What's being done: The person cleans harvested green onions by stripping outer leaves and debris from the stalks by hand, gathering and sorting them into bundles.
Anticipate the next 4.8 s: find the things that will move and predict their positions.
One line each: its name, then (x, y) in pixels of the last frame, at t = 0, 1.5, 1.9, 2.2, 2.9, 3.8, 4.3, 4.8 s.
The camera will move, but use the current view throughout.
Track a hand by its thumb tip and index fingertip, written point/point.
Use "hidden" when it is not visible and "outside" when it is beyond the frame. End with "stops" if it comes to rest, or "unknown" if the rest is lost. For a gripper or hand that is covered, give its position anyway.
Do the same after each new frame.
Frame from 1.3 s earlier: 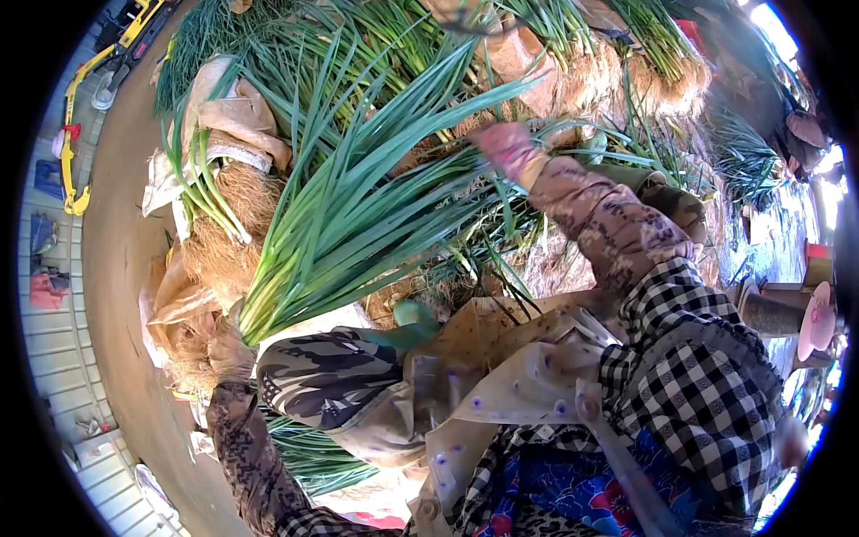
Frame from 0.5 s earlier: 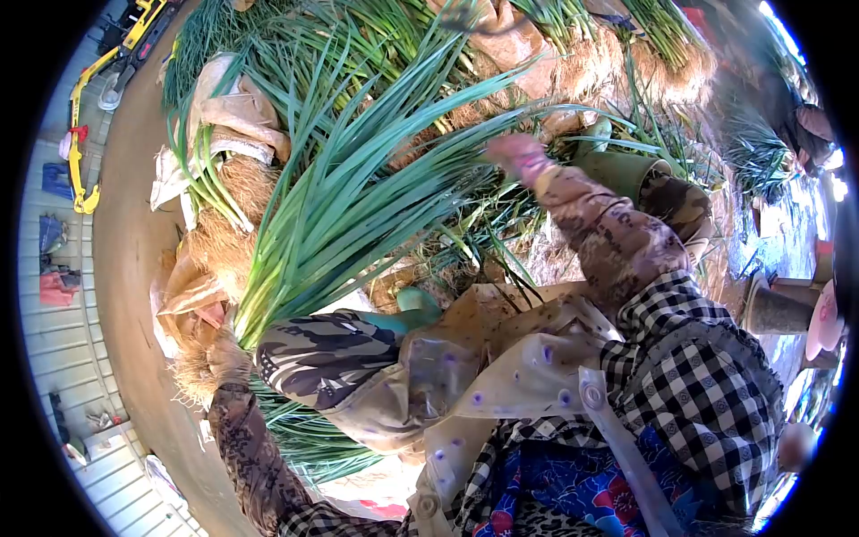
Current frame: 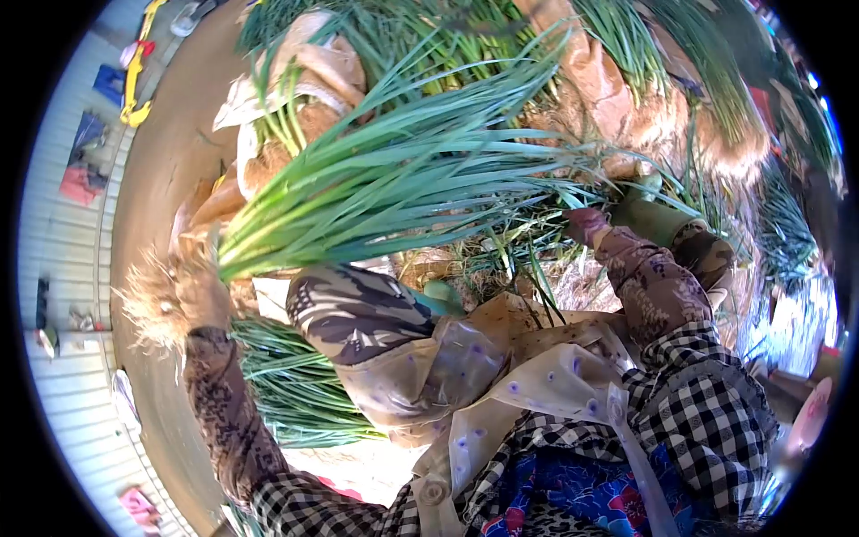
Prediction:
large bundle of green onions: (342, 201) (304, 375) stops
small bunch of green onions: (283, 120) (283, 120) (286, 114) (266, 105) (402, 163) (446, 162) (428, 141) (434, 134)
left hand: (210, 267)/(199, 246) (290, 302)/(279, 298) (316, 146)/(286, 148) (276, 146)/(277, 143) (485, 203)/(485, 194) (501, 183)/(512, 180) (482, 159)/(484, 155) (469, 161)/(469, 163)
right hand: (565, 233)/(569, 218) (546, 259)/(552, 247) (524, 227)/(522, 221) (489, 229)/(499, 195) (519, 113)/(503, 99) (540, 178)/(534, 177) (707, 172)/(715, 166) (552, 235)/(554, 229)

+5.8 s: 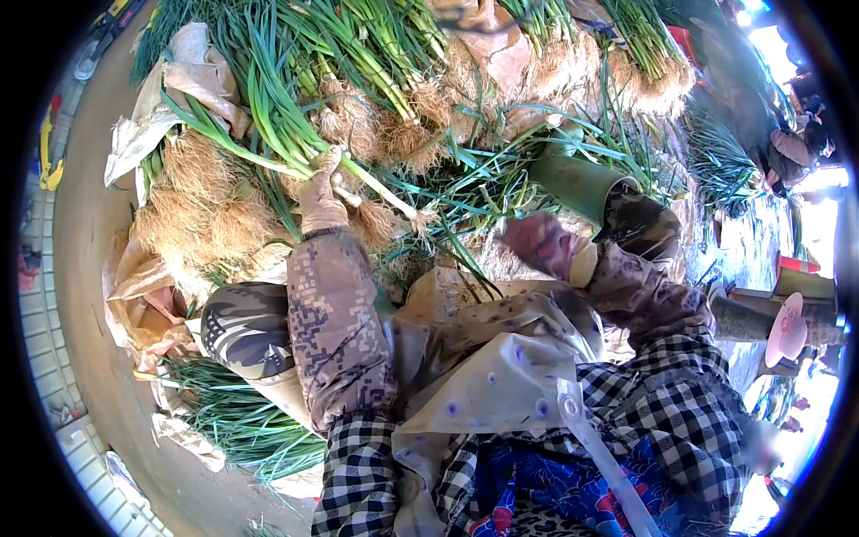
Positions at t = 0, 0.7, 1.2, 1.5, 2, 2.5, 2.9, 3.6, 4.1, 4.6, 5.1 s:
small bunch of green onions: (282, 137) (211, 152) (283, 147) (279, 153) (309, 175) (339, 162) (322, 149) (318, 160) (324, 164) (325, 171) (340, 157)
left hand: (331, 152)/(333, 153) (293, 178)/(297, 163) (349, 186)/(346, 177) (344, 195)/(346, 196) (371, 207)/(368, 205) (394, 202)/(393, 200) (369, 186)/(376, 193) (369, 196)/(366, 196) (393, 209)/(379, 200) (389, 207)/(386, 208) (416, 207)/(402, 193)
right hand: (509, 262)/(498, 252) (420, 136)/(424, 124) (378, 204)/(375, 186) (382, 141)/(382, 120) (393, 80)/(390, 90) (427, 231)/(430, 218) (441, 324)/(434, 320) (411, 177)/(397, 182) (373, 148)/(379, 139) (476, 245)/(471, 234) (371, 107)/(377, 81)

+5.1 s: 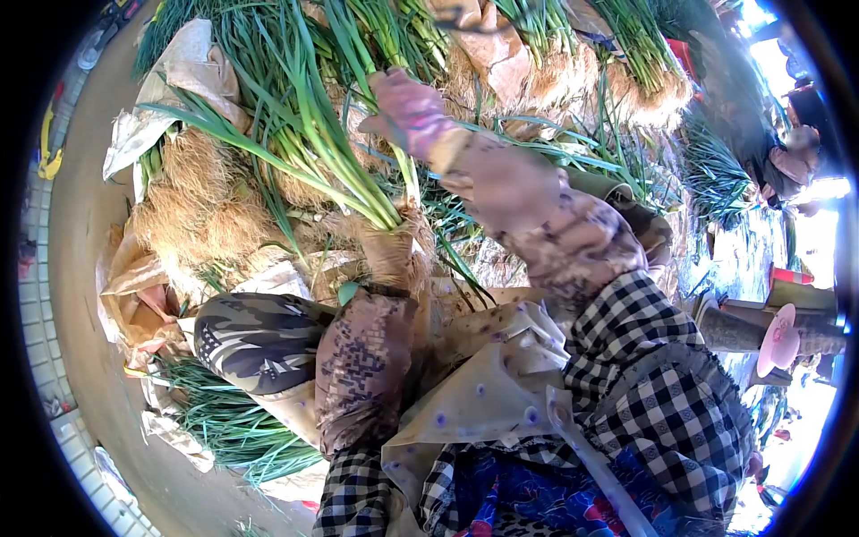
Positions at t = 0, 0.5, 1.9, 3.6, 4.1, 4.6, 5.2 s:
small bunch of green onions: (342, 161) (337, 168) (344, 163) (319, 163) (333, 174) (343, 169) (338, 165)
left hand: (415, 213)/(402, 199) (400, 205)/(390, 200) (404, 210)/(404, 208) (388, 205)/(381, 199) (399, 212)/(385, 206) (402, 200)/(402, 194) (398, 209)/(395, 212)
right hand: (375, 113)/(382, 87) (495, 127)/(494, 136) (402, 181)/(403, 171) (412, 143)/(405, 141) (401, 131)/(398, 114) (452, 143)/(446, 146) (426, 159)/(425, 162)

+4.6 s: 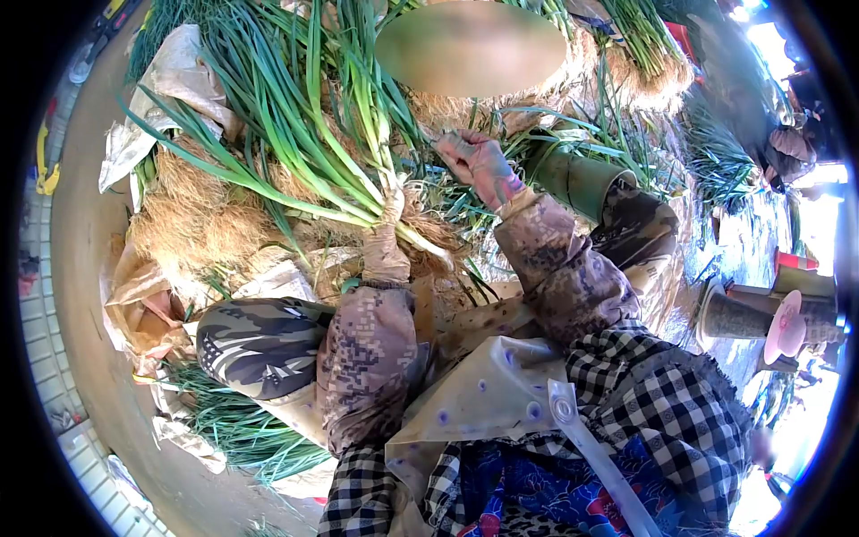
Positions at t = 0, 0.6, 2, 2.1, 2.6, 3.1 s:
small bunch of green onions: (336, 168) (331, 163) (329, 165) (327, 165) (334, 161) (317, 161)
left hand: (398, 197)/(398, 190) (395, 205)/(392, 208) (386, 202)/(389, 203) (382, 201)/(385, 199) (368, 194)/(369, 187) (356, 196)/(357, 185)
right hand: (447, 136)/(441, 139) (421, 153)/(420, 155) (422, 238)/(405, 233) (442, 229)/(435, 233) (421, 179)/(413, 166) (626, 136)/(653, 122)

